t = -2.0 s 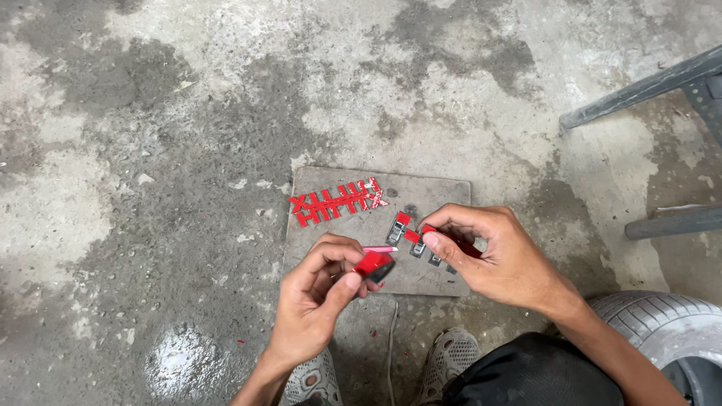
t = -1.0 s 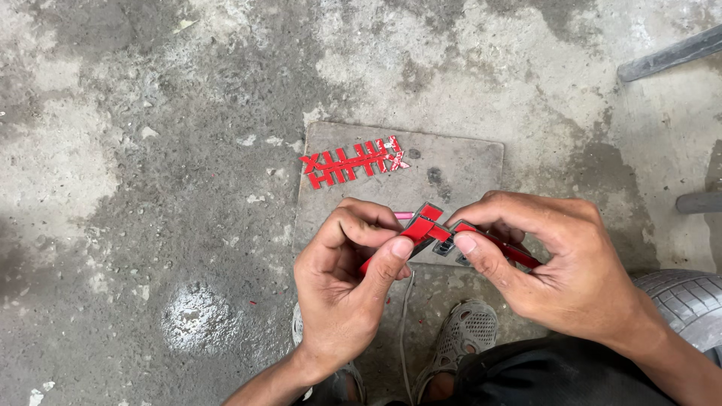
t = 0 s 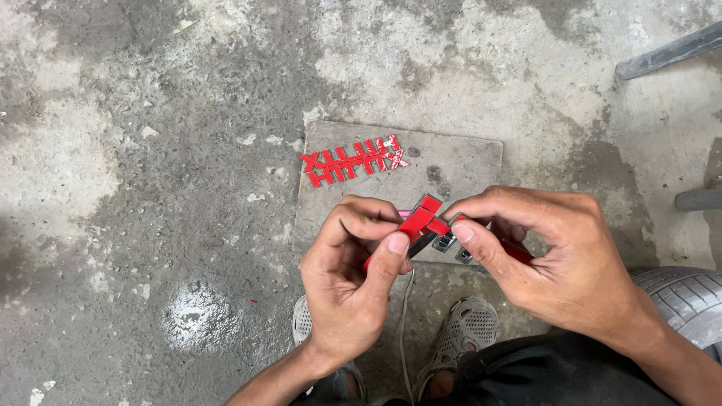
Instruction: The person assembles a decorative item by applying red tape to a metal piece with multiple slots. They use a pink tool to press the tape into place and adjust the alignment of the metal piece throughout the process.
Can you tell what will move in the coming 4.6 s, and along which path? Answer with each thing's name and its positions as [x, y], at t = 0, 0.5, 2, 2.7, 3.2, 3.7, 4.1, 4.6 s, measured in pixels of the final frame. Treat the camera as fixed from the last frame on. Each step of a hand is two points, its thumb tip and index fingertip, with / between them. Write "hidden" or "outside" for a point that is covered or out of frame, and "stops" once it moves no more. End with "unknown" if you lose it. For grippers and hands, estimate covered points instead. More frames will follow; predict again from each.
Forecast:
roll of red-backed tape: [390, 248] [383, 246] [372, 258] [367, 256] [377, 274] [376, 285] stops
chrome slotted letter emblem: [474, 236] [478, 236] [478, 243] [478, 251] [494, 281] [491, 278] stops
left hand: [398, 239]/[390, 237] [403, 237]/[396, 234] [414, 234]/[397, 245] [424, 227]/[416, 222] [439, 251]/[431, 243] [441, 254]/[424, 263] [443, 254]/[430, 261] [442, 258]/[431, 255]
right hand: [457, 230]/[453, 215] [463, 229]/[461, 214] [466, 234]/[461, 216] [471, 231]/[467, 216] [474, 230]/[477, 220] [473, 228]/[478, 219] [480, 225]/[486, 216] [486, 229]/[490, 221]

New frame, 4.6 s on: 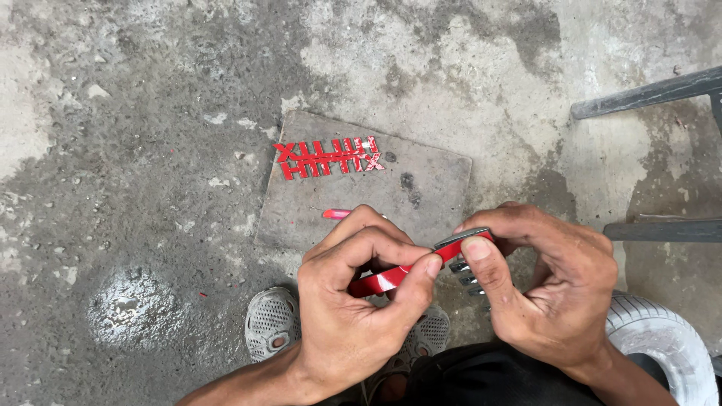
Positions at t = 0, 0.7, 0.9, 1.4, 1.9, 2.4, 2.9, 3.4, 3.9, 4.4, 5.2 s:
roll of red-backed tape: [380, 281] [385, 241] [385, 244] [385, 246] [393, 200] [370, 192] [371, 201] [371, 201] [371, 201] [371, 201] [319, 159]
chrome slotted letter emblem: [474, 284] [435, 239] [455, 259] [452, 270] [446, 219] [432, 202] [429, 215] [425, 223] [426, 224] [426, 223] [431, 206]
pink craft knife: [341, 213] [341, 213] [341, 213] [341, 213] [341, 213] [341, 213] [412, 199] [404, 209] [394, 220] [377, 235] [388, 230]
left hand: [431, 264]/[421, 260] [406, 211]/[405, 207] [410, 215]/[409, 212] [405, 222]/[401, 219] [388, 220]/[399, 177] [366, 229]/[371, 219] [351, 257]/[352, 249] [349, 264]/[363, 242] [350, 271]/[363, 243] [344, 274]/[353, 248] [327, 194]/[327, 172]
right hand: [473, 239]/[476, 232] [423, 208]/[428, 194] [437, 210]/[434, 198] [424, 229]/[424, 221] [427, 221]/[427, 212] [386, 216]/[382, 204] [383, 242]/[382, 222] [379, 253]/[378, 234] [377, 256]/[376, 238] [378, 252]/[377, 235] [379, 224]/[385, 200]

